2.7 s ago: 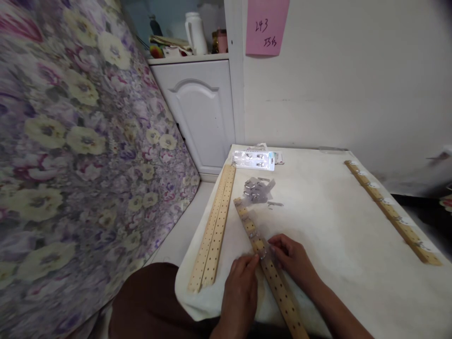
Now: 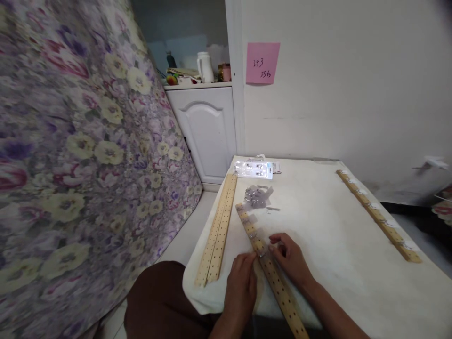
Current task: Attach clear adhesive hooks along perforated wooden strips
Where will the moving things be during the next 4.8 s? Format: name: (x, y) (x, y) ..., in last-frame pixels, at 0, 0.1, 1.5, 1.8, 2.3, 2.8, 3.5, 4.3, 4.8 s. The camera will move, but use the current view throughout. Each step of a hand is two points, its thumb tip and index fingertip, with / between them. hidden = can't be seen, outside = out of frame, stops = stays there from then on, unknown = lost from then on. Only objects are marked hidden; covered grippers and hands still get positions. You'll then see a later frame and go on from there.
clear adhesive hook: (273, 209) (273, 209) (273, 209) (273, 209) (286, 225) (292, 244) (273, 270) stops
left hand: (252, 270)/(259, 256) (254, 270)/(261, 255) (255, 268)/(258, 256) (255, 267)/(258, 257) (255, 266)/(259, 256) (257, 266)/(260, 256) (258, 303)/(267, 279) (257, 304)/(270, 280) (259, 306)/(272, 281)
right hand: (273, 246)/(271, 240) (271, 252)/(268, 244) (279, 239)/(275, 235) (281, 212)/(280, 206) (292, 223)/(292, 225) (300, 239)/(296, 234) (283, 267)/(278, 259) stops

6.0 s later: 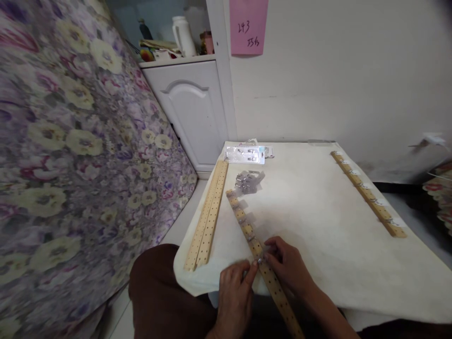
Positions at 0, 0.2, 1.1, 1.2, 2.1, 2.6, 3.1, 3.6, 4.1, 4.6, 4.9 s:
clear adhesive hook: hidden hidden hidden hidden (251, 193) (285, 224) (307, 237) (322, 231) (322, 231) (312, 250) (296, 267)
clear adhesive hook: hidden hidden hidden hidden hidden (286, 217) (280, 242) (281, 223) (282, 210) stops
left hand: (245, 286)/(258, 263) (244, 285)/(259, 263) (244, 287)/(256, 266) (243, 284)/(254, 266) (243, 260)/(248, 253) (242, 260)/(248, 256) (277, 274)/(285, 269) (283, 233)/(282, 225) (282, 206)/(285, 198) (315, 263)/(306, 240) (303, 278)/(290, 255)
right hand: (268, 254)/(266, 247) (268, 255)/(266, 248) (273, 251)/(269, 244) (277, 245)/(273, 240) (258, 195)/(258, 197) (295, 231)/(289, 231) (325, 241)/(316, 241) (340, 237)/(333, 235) (340, 236)/(334, 235) (332, 261)/(327, 264) (323, 266)/(310, 253)

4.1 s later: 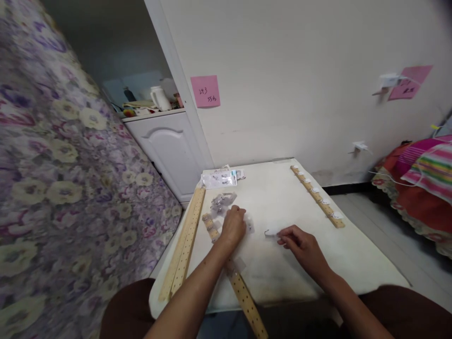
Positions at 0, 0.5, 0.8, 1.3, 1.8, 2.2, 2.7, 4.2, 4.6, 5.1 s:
clear adhesive hook: (272, 235) (260, 252) (249, 270) (243, 289) (241, 295) (242, 298) stops
left hand: (246, 221)/(249, 214) (260, 261)/(259, 246) (253, 277)/(247, 261) (236, 308)/(233, 293) (231, 310)/(235, 300) (234, 313)/(238, 305) (235, 310)/(239, 294) (238, 306)/(243, 297) stops
right hand: (284, 237)/(281, 237) (274, 258)/(270, 260) (266, 263)/(259, 255) (251, 286)/(250, 278) (250, 288)/(246, 284) (252, 290)/(249, 287) stops

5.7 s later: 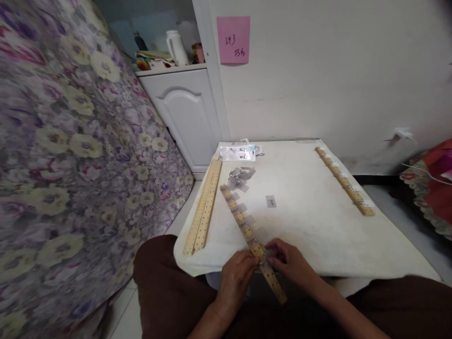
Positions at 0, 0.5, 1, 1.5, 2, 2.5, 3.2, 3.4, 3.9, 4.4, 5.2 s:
left hand: (257, 266)/(261, 263) (257, 264)/(261, 264) (254, 271)/(258, 272) (258, 265)/(266, 276) stops

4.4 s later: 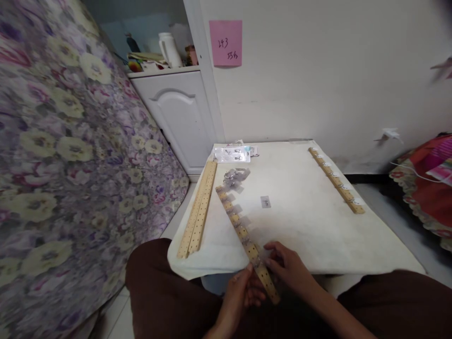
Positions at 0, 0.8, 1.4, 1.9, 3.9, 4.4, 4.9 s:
right hand: (269, 261)/(264, 252) (265, 262)/(261, 251) (264, 262)/(261, 252) (263, 262)/(261, 255) (268, 259)/(263, 251) (282, 281)/(285, 293) (270, 292)/(266, 291)

